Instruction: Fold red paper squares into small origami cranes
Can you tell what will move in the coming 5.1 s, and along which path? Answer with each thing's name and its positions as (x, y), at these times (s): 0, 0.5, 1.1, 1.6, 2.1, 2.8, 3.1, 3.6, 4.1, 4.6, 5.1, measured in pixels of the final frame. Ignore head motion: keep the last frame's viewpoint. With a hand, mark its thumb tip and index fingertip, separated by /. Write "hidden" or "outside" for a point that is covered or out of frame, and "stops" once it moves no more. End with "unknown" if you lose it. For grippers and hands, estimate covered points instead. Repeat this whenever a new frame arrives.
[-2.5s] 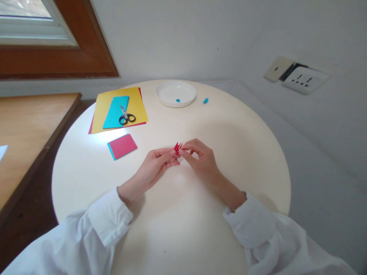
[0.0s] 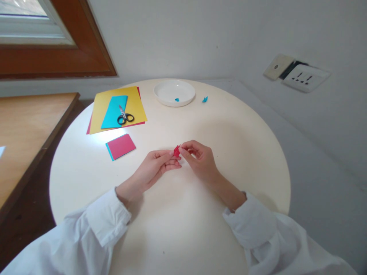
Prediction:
left hand: (177, 152)/(183, 156) (176, 152)/(180, 153) (178, 151)/(180, 151) (180, 155)/(183, 156) (177, 151)/(178, 150) (178, 152)/(179, 151) (179, 152)/(178, 154) (179, 152)/(176, 155) stops

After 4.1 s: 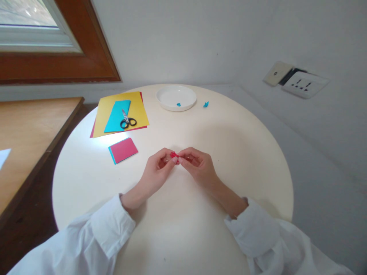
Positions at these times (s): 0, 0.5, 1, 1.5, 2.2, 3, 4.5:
left hand: (179, 158)/(176, 162) (178, 158)/(176, 163) (178, 157)/(175, 162) (177, 156)/(175, 159) (175, 161)/(175, 160) (175, 165)/(175, 162) (179, 159)/(177, 161)
right hand: (178, 160)/(178, 159) (178, 160)/(177, 158) (177, 159)/(179, 159) (179, 158)/(180, 158) (183, 152)/(186, 154) (181, 155)/(183, 157) (177, 158)/(181, 161)

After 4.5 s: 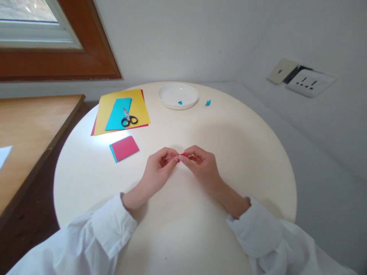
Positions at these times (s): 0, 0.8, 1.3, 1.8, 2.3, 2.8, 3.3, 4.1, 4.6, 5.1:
small red origami crane: (181, 155) (176, 164) (176, 166) (178, 167) (178, 162) (178, 163) (178, 163) (178, 163) (179, 164) (181, 157)
left hand: (180, 158)/(178, 160) (180, 158)/(180, 160) (181, 159)/(178, 164) (181, 159)/(178, 164) (177, 164)/(178, 165) (177, 165)/(178, 166) (177, 165)/(177, 167) (176, 164)/(176, 167) (180, 159)/(179, 161) (179, 155)/(176, 155)
right hand: (179, 156)/(182, 160) (180, 159)/(182, 159) (181, 159)/(183, 161) (181, 160)/(183, 157) (183, 163)/(185, 161) (183, 163)/(184, 165) (184, 164)/(188, 168) (181, 163)/(184, 162) (183, 157)/(187, 154) (178, 164)/(184, 159)

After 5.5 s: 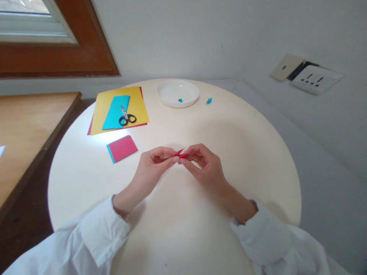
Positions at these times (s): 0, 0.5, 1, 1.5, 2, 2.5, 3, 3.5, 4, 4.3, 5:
small red origami crane: (181, 154) (181, 154) (180, 156) (178, 158) (179, 161) stops
left hand: (180, 158)/(178, 156) (179, 158)/(176, 157) (177, 161)/(177, 155) (174, 162)/(177, 159) (175, 162)/(177, 159) (174, 164)/(177, 162) (180, 165)/(181, 157) (176, 164)/(181, 164) (174, 162)/(179, 164) stops
right hand: (180, 161)/(185, 157) (181, 160)/(184, 149) (183, 159)/(184, 152) (186, 158)/(178, 156) (184, 160)/(179, 160) (186, 160)/(183, 162) (188, 160)/(186, 164) (187, 161)/(185, 164) (186, 162)/(184, 166) stops

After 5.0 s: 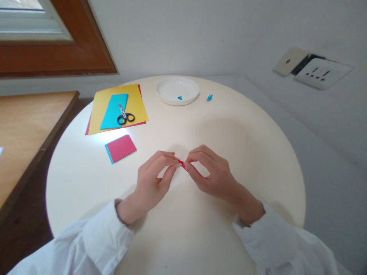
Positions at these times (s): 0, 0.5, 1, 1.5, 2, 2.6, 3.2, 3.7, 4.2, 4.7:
left hand: (175, 165)/(180, 167) (176, 163)/(172, 168) (185, 161)/(182, 160) (183, 156)/(177, 166) (180, 155)/(180, 164) (179, 156)/(173, 157) (180, 162)/(184, 157) (183, 165)/(182, 156) (185, 163)/(180, 160) (184, 163)/(179, 155)
right hand: (187, 164)/(186, 168) (183, 165)/(184, 163) (186, 163)/(187, 167) (191, 155)/(191, 166) (190, 156)/(187, 167) (187, 159)/(188, 168) (187, 157)/(188, 164) (187, 156)/(187, 165) (185, 160)/(185, 167) (185, 161)/(186, 166)

